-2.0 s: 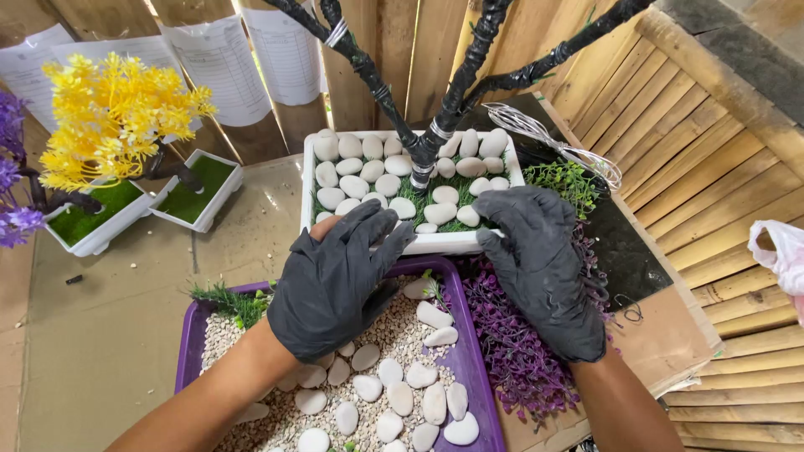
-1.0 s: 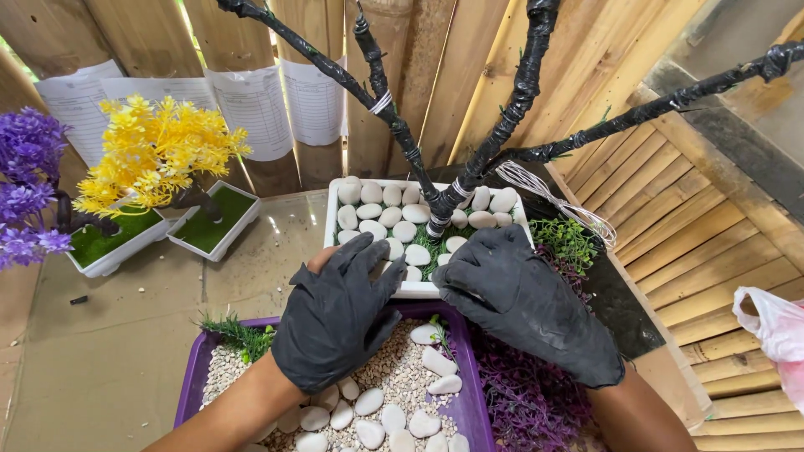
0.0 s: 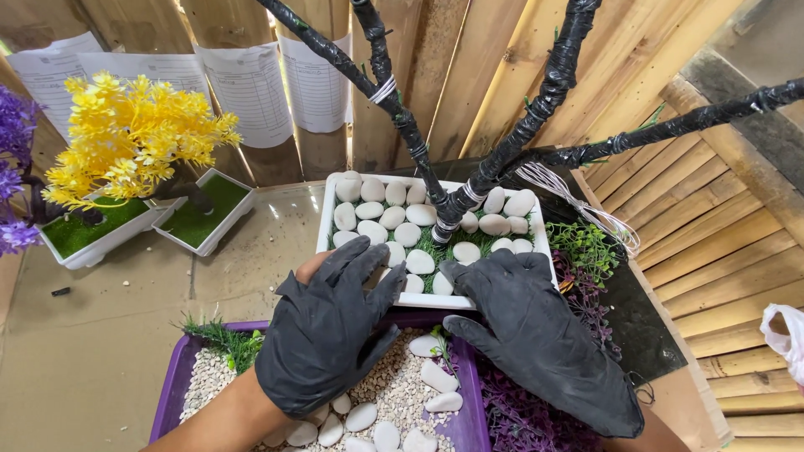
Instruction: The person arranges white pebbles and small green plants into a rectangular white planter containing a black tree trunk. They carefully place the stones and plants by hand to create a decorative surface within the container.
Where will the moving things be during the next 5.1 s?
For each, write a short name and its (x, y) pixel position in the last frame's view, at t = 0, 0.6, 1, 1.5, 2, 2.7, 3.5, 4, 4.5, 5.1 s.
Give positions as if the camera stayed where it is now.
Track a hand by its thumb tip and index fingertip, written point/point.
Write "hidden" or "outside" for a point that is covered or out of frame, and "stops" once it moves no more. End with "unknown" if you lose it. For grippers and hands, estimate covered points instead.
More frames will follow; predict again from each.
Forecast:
oblong white pebble: (458, 266) (458, 266) (458, 266) (458, 266) (458, 266) (458, 266) (453, 267) (448, 258) (442, 257) (441, 256)
left hand: (396, 322)/(399, 269) (393, 323)/(404, 272) (393, 322)/(404, 274) (393, 325)/(400, 274) (395, 324)/(401, 273) (395, 326)/(400, 274) (395, 325)/(401, 273) (394, 323)/(400, 273) (396, 324)/(400, 274) (402, 323)/(418, 278)
right hand: (444, 320)/(446, 276) (441, 324)/(436, 285) (450, 321)/(449, 278) (446, 326)/(453, 283) (445, 320)/(459, 295) (437, 325)/(435, 287) (456, 325)/(461, 267) (452, 326)/(450, 280) (448, 323)/(446, 273) (446, 332)/(440, 269)

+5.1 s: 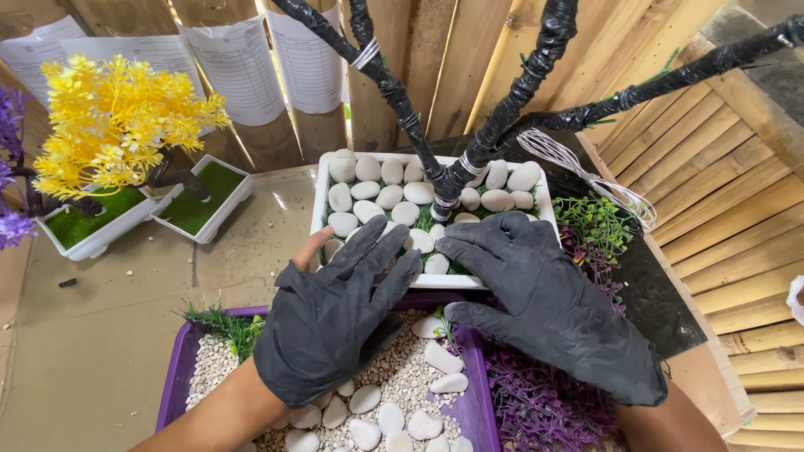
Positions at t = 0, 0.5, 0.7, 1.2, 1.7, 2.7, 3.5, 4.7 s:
round cream-white pebble: (466, 220) (466, 220) (466, 220) (463, 219) (461, 225) (472, 263) (464, 265) (464, 265)
left hand: (401, 305)/(415, 258) (409, 313)/(414, 256) (409, 316)/(414, 257) (405, 317)/(413, 257) (407, 317)/(412, 258) (406, 316)/(412, 257) (406, 315)/(414, 256) (403, 322)/(414, 257)
right hand: (445, 313)/(438, 248) (462, 302)/(462, 233) (456, 299)/(449, 236) (450, 308)/(446, 226) (451, 309)/(459, 222) (468, 316)/(478, 272) (500, 310)/(500, 268) (482, 319)/(469, 265)

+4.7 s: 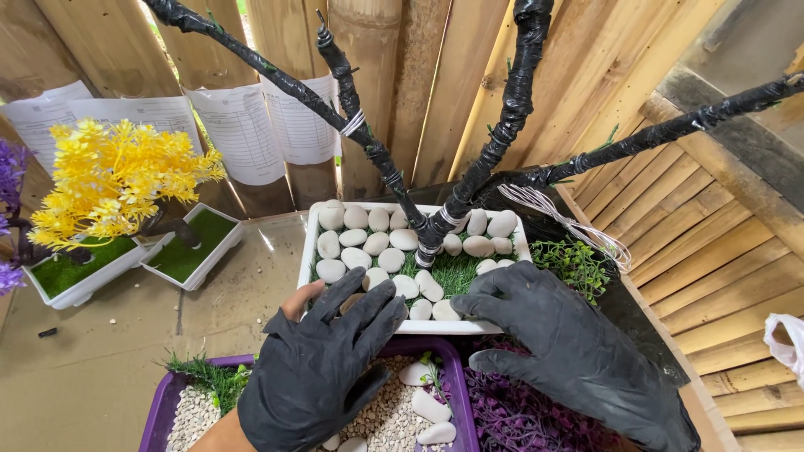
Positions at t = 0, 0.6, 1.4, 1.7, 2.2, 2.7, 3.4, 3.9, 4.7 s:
flat oval white pebble: hidden (507, 293) (501, 301) (487, 284) (467, 281) (460, 285) stops
left hand: (389, 369)/(399, 303) (389, 371)/(397, 302) (376, 345)/(376, 296) (379, 345)/(374, 293) (381, 347)/(375, 294) (376, 343)/(378, 294) stops
right hand: (466, 365)/(452, 311) (518, 321)/(505, 299) (530, 315)/(505, 320) (536, 307)/(481, 298) (501, 300)/(464, 292) (493, 302)/(456, 286) (505, 289)/(462, 286) (492, 297)/(458, 289) (509, 283)/(479, 269)

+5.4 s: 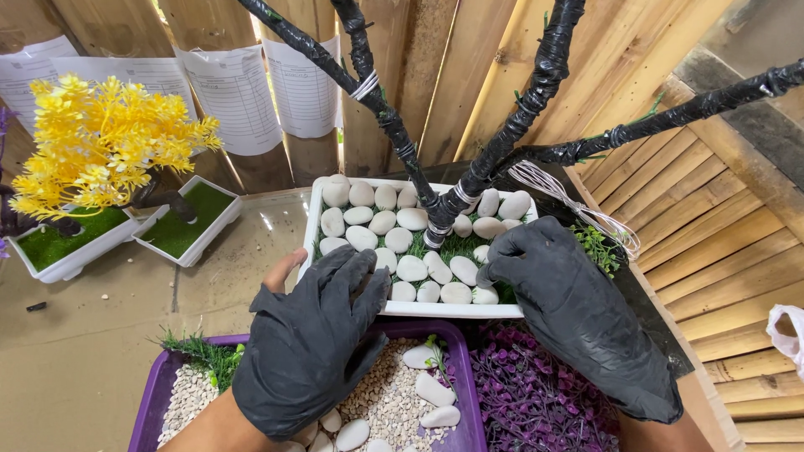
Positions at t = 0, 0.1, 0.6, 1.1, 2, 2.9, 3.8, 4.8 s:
flat oval white pebble: (465, 270) (454, 258) (451, 257) (457, 253) (452, 247) stops
small oval white pebble: (484, 254) (484, 254) hidden hidden hidden (481, 256) (463, 271) (461, 273)
left hand: (378, 330)/(382, 276) (379, 329)/(381, 276) (379, 333)/(382, 277) (379, 328)/(382, 276) (377, 330)/(384, 276) (377, 332)/(383, 277) (378, 329)/(383, 276) (373, 316)/(363, 296)
right hand: (507, 283)/(481, 282) (510, 292)/(466, 273) (483, 284)/(448, 264) (482, 275)/(459, 264) (487, 275)/(452, 261) (505, 272)/(471, 251) (504, 286)/(469, 269) (439, 402)/(417, 373)

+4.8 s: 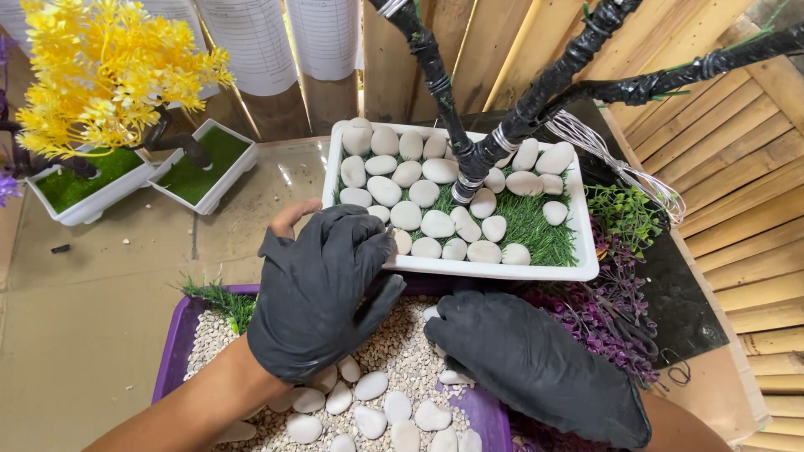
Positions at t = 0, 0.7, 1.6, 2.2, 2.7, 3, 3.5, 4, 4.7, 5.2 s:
long white pebble: hidden (541, 232) (518, 216) (514, 215) (510, 214) (508, 215) (508, 215) stops
right hand: (458, 359)/(438, 330) (557, 230)/(564, 219) (537, 230)/(532, 208) (534, 231)/(526, 210) (525, 229)/(516, 223) (522, 226)/(509, 219) (520, 227)/(504, 212) (526, 226)/(507, 206) (522, 230)/(506, 210) (523, 234)/(511, 215)

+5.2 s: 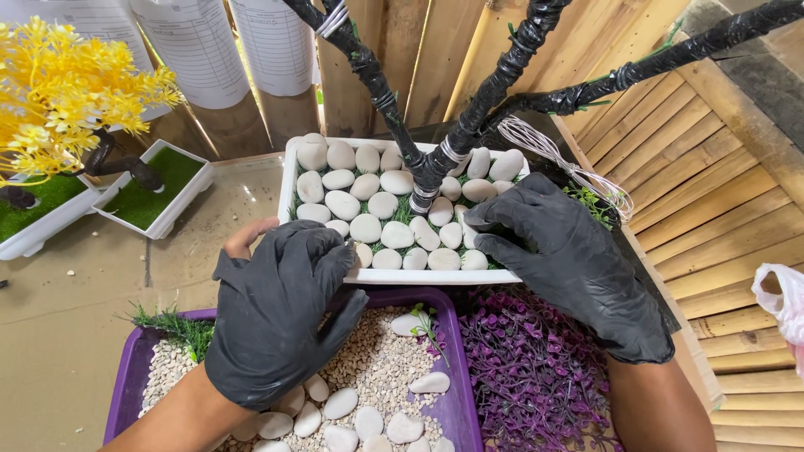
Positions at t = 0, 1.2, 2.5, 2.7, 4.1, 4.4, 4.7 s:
tapered white pebble: (430, 383) (416, 389) (483, 214) stops
left hand: (356, 288)/(349, 258) (361, 289)/(356, 251) (363, 290)/(357, 250) (362, 289)/(358, 250) (361, 291)/(359, 252) (363, 291)/(357, 250) (376, 318)/(356, 281)
right hand: (480, 239)/(468, 221) (422, 391)/(435, 376) (495, 227)/(491, 210) (487, 221)/(488, 215) (494, 214)/(496, 206) (488, 237)/(489, 225) (407, 420)/(405, 404)

